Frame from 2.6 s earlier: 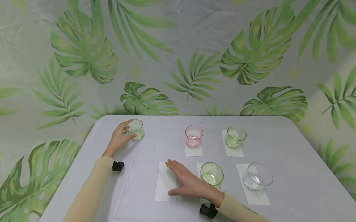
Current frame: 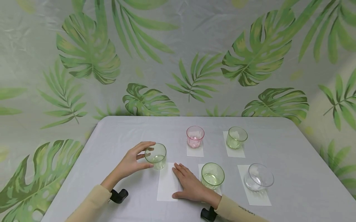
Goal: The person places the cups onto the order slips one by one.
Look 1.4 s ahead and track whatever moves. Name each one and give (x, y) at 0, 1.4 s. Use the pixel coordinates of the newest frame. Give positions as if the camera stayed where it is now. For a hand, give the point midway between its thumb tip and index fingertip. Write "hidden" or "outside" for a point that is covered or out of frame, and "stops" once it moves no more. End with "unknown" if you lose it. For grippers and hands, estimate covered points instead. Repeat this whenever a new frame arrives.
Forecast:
pale green glass cup: (156, 156) (167, 175)
left hand: (157, 153) (169, 171)

